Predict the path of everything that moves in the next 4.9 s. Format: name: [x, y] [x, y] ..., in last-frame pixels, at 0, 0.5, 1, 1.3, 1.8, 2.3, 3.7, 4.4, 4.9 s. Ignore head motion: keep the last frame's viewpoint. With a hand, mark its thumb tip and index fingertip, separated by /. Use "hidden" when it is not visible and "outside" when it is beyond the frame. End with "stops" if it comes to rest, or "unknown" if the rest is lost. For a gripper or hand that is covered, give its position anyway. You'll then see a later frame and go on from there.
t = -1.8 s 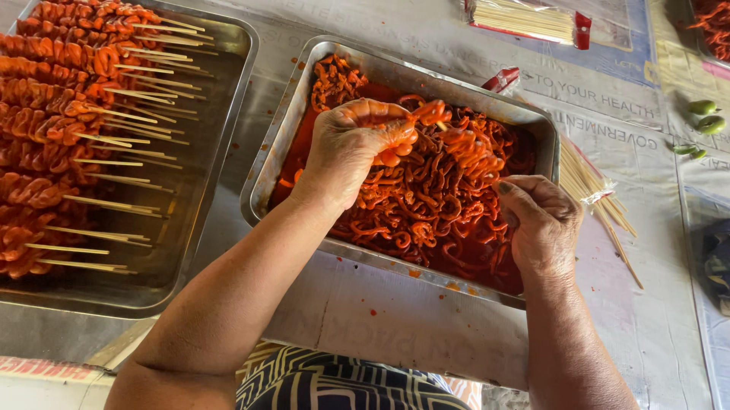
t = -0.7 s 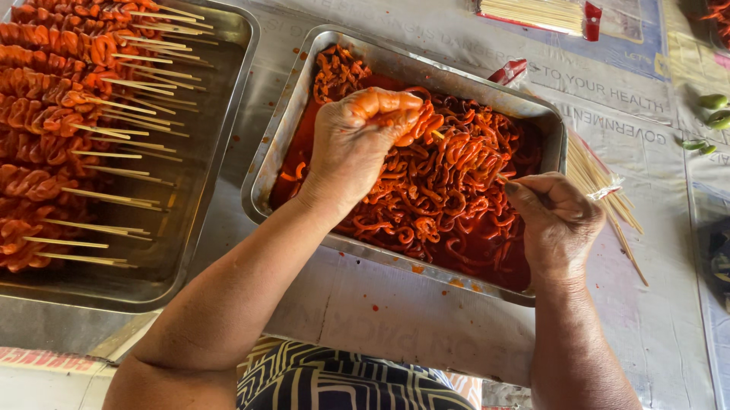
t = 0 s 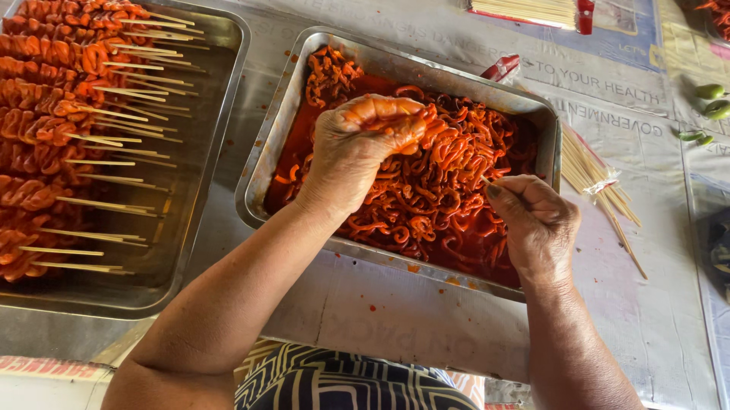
bamboo skewer with orange intestines: [452, 149] [447, 152] [446, 151] [431, 144] [428, 140] [431, 134] [429, 156] [568, 102] [588, 106]
orange marinated intestine strand: [427, 128] [425, 128] [422, 127] [417, 124] [412, 121] [421, 120] [417, 141] [571, 83] [591, 90]
left hand: [413, 122]/[416, 106] [429, 138]/[432, 128] [442, 151]/[443, 138] [436, 144]/[441, 130] [439, 152]/[441, 122] [439, 155]/[429, 151] [446, 158]/[444, 154] [406, 185]/[406, 188] [408, 185]/[414, 196]
right hand: [495, 190]/[494, 184] [489, 190]/[488, 189] [486, 188]/[487, 187] [477, 191]/[468, 189] [471, 198]/[469, 192] [481, 196]/[473, 191] [475, 194]/[475, 191] [568, 153]/[569, 156] [585, 148]/[583, 152]

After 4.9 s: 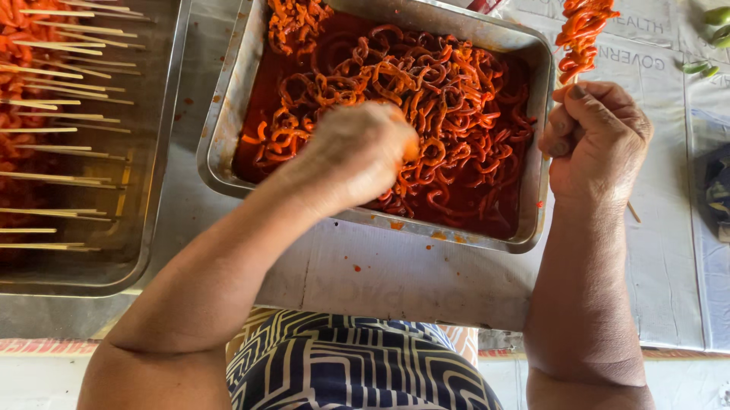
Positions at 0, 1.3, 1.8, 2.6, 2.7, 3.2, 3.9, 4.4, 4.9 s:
bamboo skewer with orange intestines: [582, 40] [601, 25] [610, 26] [588, 27] [556, 39] [434, 104] [428, 111] [421, 106] [436, 101]
orange marinated intestine strand: [586, 19] [608, 0] [618, 1] outside [557, 11] [422, 94] [417, 103] [412, 95] [426, 94]
orange marinated intestine strand: hidden [359, 66] [356, 74] [414, 65] [389, 70] [331, 70] [335, 82] [356, 86] [354, 91]
left hand: [387, 144]/[394, 155] [359, 52]/[365, 47] [342, 72]/[356, 65] [428, 60]/[429, 58] [408, 39]/[411, 34] [334, 37]/[337, 20] [343, 49]/[348, 36] [366, 53]/[372, 45] [361, 56]/[365, 56]
right hand: [579, 90]/[576, 94] [590, 87]/[585, 94] [599, 90]/[597, 96] [581, 101]/[577, 107] [559, 109]/[558, 111] [476, 141]/[471, 140] [470, 144]/[467, 147] [459, 145]/[456, 149] [478, 140]/[482, 131]

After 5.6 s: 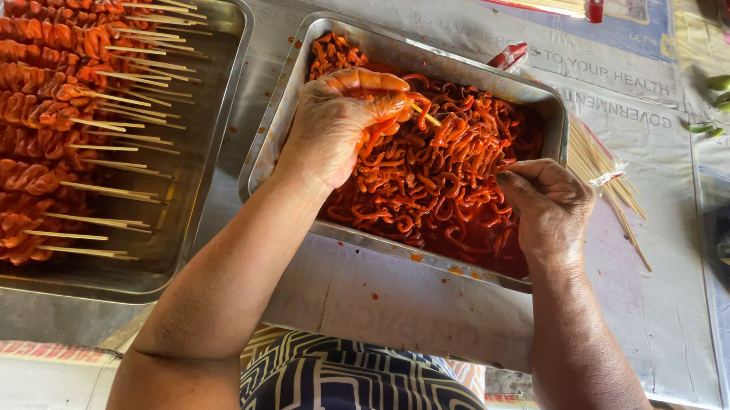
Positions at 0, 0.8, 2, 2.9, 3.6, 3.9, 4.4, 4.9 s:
bamboo skewer with orange intestines: [462, 141] [470, 137] [460, 141] [472, 136] [462, 135] [475, 128] [469, 133] [467, 133]
orange marinated intestine strand: [454, 134] [464, 129] [453, 133] [463, 128] [456, 127] [468, 119] [462, 128] [460, 126]
orange marinated intestine strand: [386, 123] [402, 131] [411, 125] [399, 114] [414, 113] [422, 105] [411, 107] [413, 107]
left hand: [395, 98]/[397, 86] [412, 117]/[417, 112] [419, 101]/[426, 99] [393, 85]/[401, 80] [409, 94]/[413, 87] [409, 101]/[416, 92] [394, 79]/[400, 77] [401, 84]/[406, 76]
right hand: [503, 175]/[508, 169] [508, 173]/[513, 170] [496, 175]/[505, 171] [519, 168]/[523, 167] [498, 172]/[501, 171] [513, 167]/[518, 166] [517, 169]/[529, 167] [512, 171]/[524, 170]

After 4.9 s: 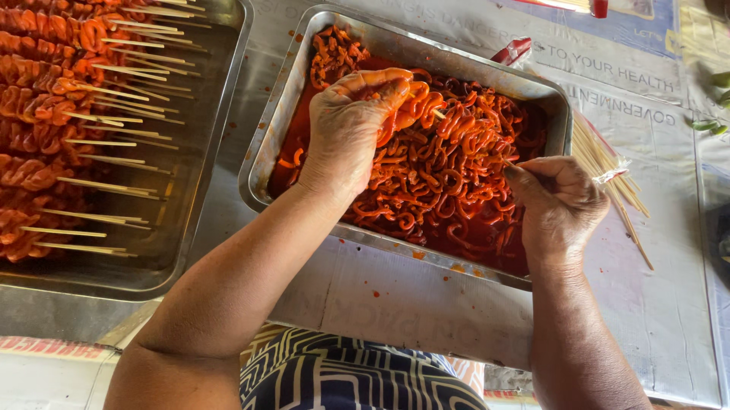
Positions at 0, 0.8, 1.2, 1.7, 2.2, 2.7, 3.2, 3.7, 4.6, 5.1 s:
bamboo skewer with orange intestines: [467, 133] [455, 136] [452, 139] [474, 136] [472, 129] [464, 129] [460, 129] [477, 124] [465, 129] [458, 126]
orange marinated intestine strand: [413, 107] [428, 118] [425, 121] [408, 130] [409, 112] [411, 115] [426, 111] stops
left hand: [401, 84]/[406, 77] [424, 102]/[430, 95] [436, 132]/[436, 122] [409, 101]/[417, 98] [397, 85]/[402, 80] [398, 90]/[405, 84] [420, 105]/[428, 98] [403, 96]/[413, 92] [401, 93]/[408, 87] [407, 96]/[415, 98]
right hand: [512, 171]/[524, 170] [492, 175]/[493, 173] [493, 175]/[497, 168] [521, 169]/[523, 164] [523, 169]/[529, 164] [514, 171]/[516, 168] [504, 173]/[507, 169] [525, 168]/[534, 165] [518, 172]/[530, 171] [505, 173]/[505, 166]

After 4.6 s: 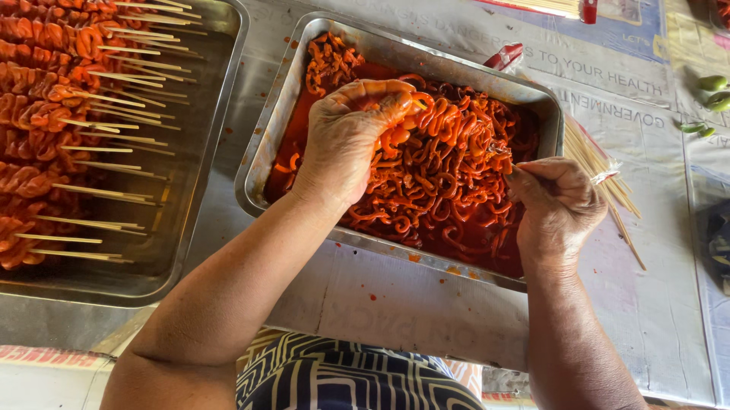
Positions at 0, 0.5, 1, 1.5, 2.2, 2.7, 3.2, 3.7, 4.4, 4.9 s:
left hand: [397, 96]/[405, 90] [404, 99]/[412, 101] [397, 112]/[410, 103] [392, 93]/[397, 88] [393, 95]/[397, 89] [395, 96]/[399, 91] [407, 101]/[409, 95] [405, 107]/[408, 98] [388, 94]/[390, 86] [388, 95]/[387, 86]
right hand: [514, 174]/[526, 172] [501, 175]/[501, 168] [523, 167]/[522, 163] [517, 172]/[520, 166] [512, 176]/[517, 168] [507, 177]/[511, 170] [493, 181]/[494, 172] [508, 178]/[508, 169] [517, 175]/[520, 171] [512, 176]/[515, 173]

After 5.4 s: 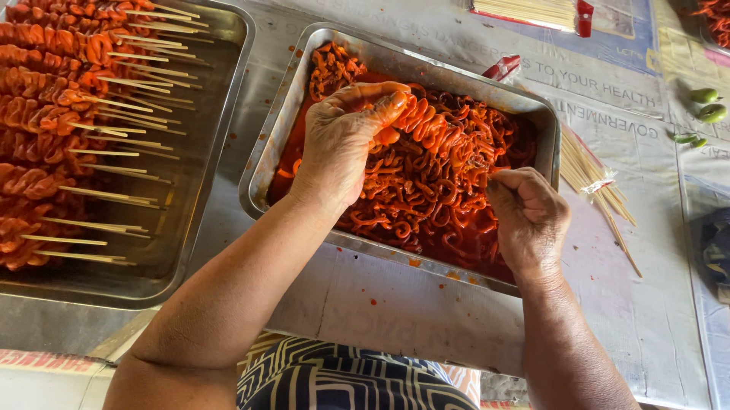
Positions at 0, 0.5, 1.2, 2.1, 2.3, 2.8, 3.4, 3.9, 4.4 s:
bamboo skewer with orange intestines: [443, 137] [442, 138] [528, 99] [695, 120] [695, 107] [667, 84] [492, 117] [452, 139] [444, 141]
orange marinated intestine strand: [417, 117] [422, 122] [523, 61] [713, 99] [713, 86] [683, 52] [482, 94] [431, 122] [425, 127]
orange marinated intestine strand: hidden hidden hidden [487, 139] [494, 112] [430, 41] [416, 114] [389, 121] [390, 127]
left hand: [396, 99]/[398, 93] [408, 102]/[415, 96] [424, 126]/[423, 96] [475, 146]/[469, 149] [515, 80]/[511, 79] [455, 70]/[443, 73] [419, 68]/[427, 67] [387, 86]/[392, 81] [394, 95]/[399, 88]
right hand: [491, 184]/[492, 180] [483, 184]/[487, 183] [540, 166]/[538, 168] [671, 155]/[658, 169] [665, 152]/[652, 166] [632, 149]/[626, 160] [530, 176]/[527, 179] [501, 184]/[500, 181] [498, 186]/[498, 183]

